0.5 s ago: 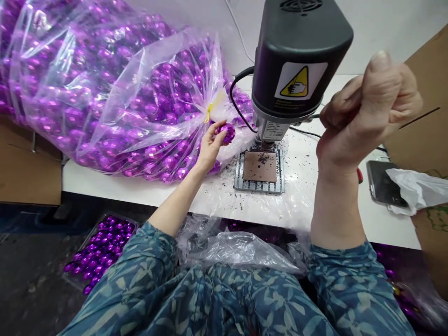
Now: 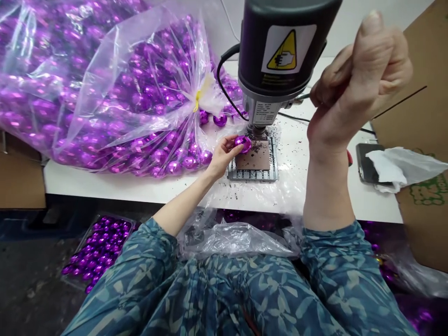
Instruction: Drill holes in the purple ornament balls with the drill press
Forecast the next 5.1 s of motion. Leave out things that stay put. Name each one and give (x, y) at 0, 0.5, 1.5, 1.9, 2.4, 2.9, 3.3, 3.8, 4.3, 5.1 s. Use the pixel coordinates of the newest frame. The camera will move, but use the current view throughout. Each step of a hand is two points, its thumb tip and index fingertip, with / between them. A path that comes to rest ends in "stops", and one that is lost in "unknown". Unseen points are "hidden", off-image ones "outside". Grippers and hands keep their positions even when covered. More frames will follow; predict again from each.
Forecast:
shiny purple ornament ball: (243, 144) (252, 148) (254, 150) (254, 150) (253, 150) hidden hidden hidden hidden hidden
shiny purple ornament ball: (220, 119) (220, 119) (220, 119) (220, 119) (220, 119) (220, 119) (217, 109) (225, 133) (248, 148) (256, 150)
drill press feed lever: (307, 96) (308, 97) (303, 105) (301, 106) (306, 97) (310, 89) (309, 88) (309, 90) (310, 92) (306, 100)
left hand: (244, 146)/(238, 137) (253, 156)/(248, 141) (258, 158)/(252, 145) (259, 158)/(252, 145) (259, 157)/(251, 144) (234, 171)/(236, 172) (221, 122)/(228, 114) (219, 125)/(225, 126) (247, 154)/(244, 142) (257, 159)/(251, 145)
right hand: (390, 20)/(341, 77) (387, 31)/(339, 74) (351, 90)/(323, 128) (330, 110)/(325, 138) (383, 7)/(337, 95) outside/(357, 40) outside/(351, 54) outside/(354, 50) outside/(355, 57) (396, 53)/(330, 110)

